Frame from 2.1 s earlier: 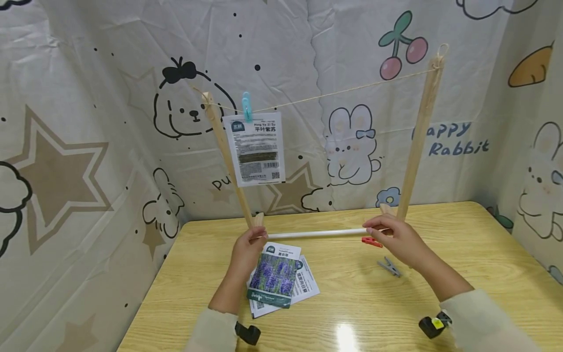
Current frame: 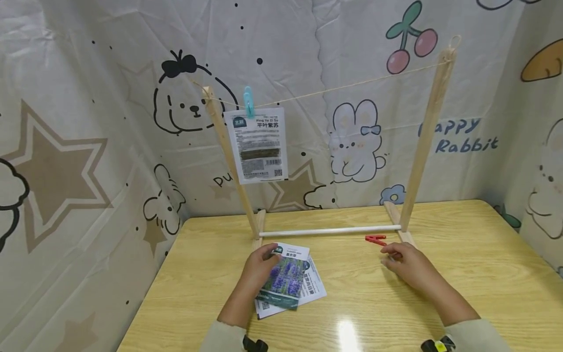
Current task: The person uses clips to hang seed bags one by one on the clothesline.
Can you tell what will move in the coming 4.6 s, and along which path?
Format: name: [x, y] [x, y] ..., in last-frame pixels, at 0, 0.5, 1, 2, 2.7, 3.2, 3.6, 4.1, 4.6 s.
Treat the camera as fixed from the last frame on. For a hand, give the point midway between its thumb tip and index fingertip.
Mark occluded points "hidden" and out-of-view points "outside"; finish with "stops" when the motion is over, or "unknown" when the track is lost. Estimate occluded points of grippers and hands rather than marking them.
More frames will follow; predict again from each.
left hand: [277, 248] [277, 252] [279, 257] [280, 261] [278, 261] [276, 259] [276, 255] stops

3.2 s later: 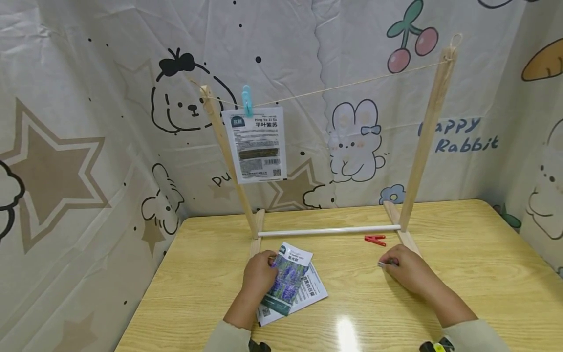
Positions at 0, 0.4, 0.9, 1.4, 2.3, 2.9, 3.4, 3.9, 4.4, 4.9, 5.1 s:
lavender seed packet: [288, 279] [286, 275] [288, 273] [288, 273] [290, 268] [296, 265] [295, 262] [294, 260] [292, 255] stops
left hand: [275, 259] [275, 256] [278, 252] [276, 252] [275, 252] [278, 253] [279, 250] [279, 248] [276, 244] stops
right hand: [377, 263] [378, 262] [378, 261] [377, 259] [375, 255] [374, 255] [373, 255] [374, 254] stops

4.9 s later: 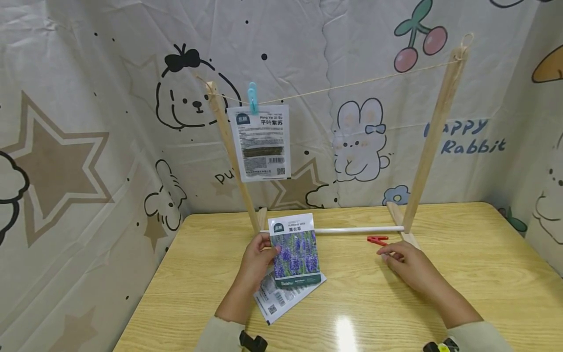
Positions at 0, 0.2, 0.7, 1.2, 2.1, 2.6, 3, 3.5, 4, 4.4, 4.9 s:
lavender seed packet: [295, 251] [296, 250] [297, 249] [298, 247] [296, 239] [295, 236] [294, 233] [296, 230] [296, 228] stops
grey clothespin: [385, 256] [386, 255] [384, 253] [383, 252] [385, 247] [387, 244] [389, 243] [391, 240] [392, 237] [391, 234] [389, 231]
left hand: [279, 240] [279, 240] [280, 239] [280, 238] [277, 231] [276, 227] [276, 225] [276, 222] [277, 219] stops
right hand: [377, 252] [377, 251] [375, 248] [374, 246] [375, 240] [376, 237] [376, 234] [380, 231] [381, 228] [381, 225] [379, 223]

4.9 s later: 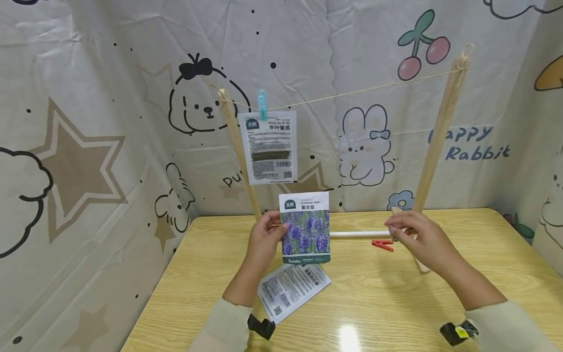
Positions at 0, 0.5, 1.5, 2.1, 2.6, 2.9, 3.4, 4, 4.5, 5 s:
lavender seed packet: [305, 228] [304, 223] [304, 217] [307, 212] [309, 210] [310, 208] [311, 201] [313, 194] [313, 187] [314, 182]
grey clothespin: [393, 235] [392, 229] [393, 217] [394, 210] [394, 204] [393, 200] [391, 193] [392, 188] [393, 186] [394, 182]
left hand: [286, 219] [285, 214] [284, 209] [286, 204] [288, 202] [289, 200] [290, 193] [290, 186] [290, 180] [291, 175]
right hand: [383, 227] [384, 223] [386, 212] [388, 205] [389, 199] [389, 196] [387, 189] [386, 185] [389, 182] [388, 179]

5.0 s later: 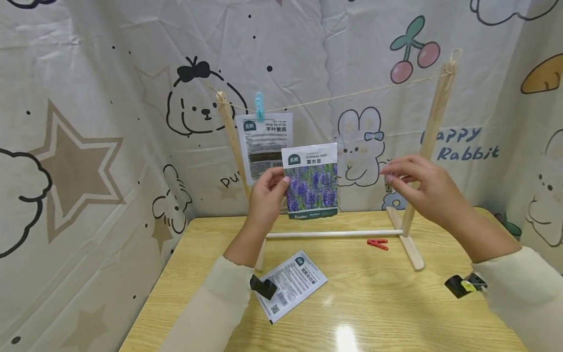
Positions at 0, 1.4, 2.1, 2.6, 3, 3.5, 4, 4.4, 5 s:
lavender seed packet: [311, 182] [313, 163] [313, 155] [314, 153] [315, 150] stops
grey clothespin: [387, 182] [385, 167] [382, 160] [381, 148] [376, 140] [371, 128] [368, 115] [361, 109] [348, 98]
left hand: [288, 175] [289, 156] [290, 149] [291, 145] [291, 143] stops
right hand: [382, 178] [380, 163] [378, 156] [376, 143] [371, 134] [369, 123] [366, 106] [359, 101] [346, 89]

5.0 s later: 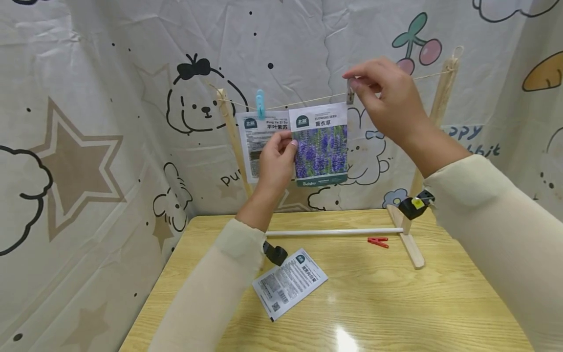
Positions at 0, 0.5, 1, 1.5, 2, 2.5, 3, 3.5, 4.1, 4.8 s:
grey clothespin: [350, 92] [340, 83] [336, 80] [329, 84] [325, 90] [324, 97] stops
right hand: [348, 83] [339, 75] [335, 71] [328, 73] [323, 80] [321, 88] [321, 90] [322, 93] [320, 93] [333, 88]

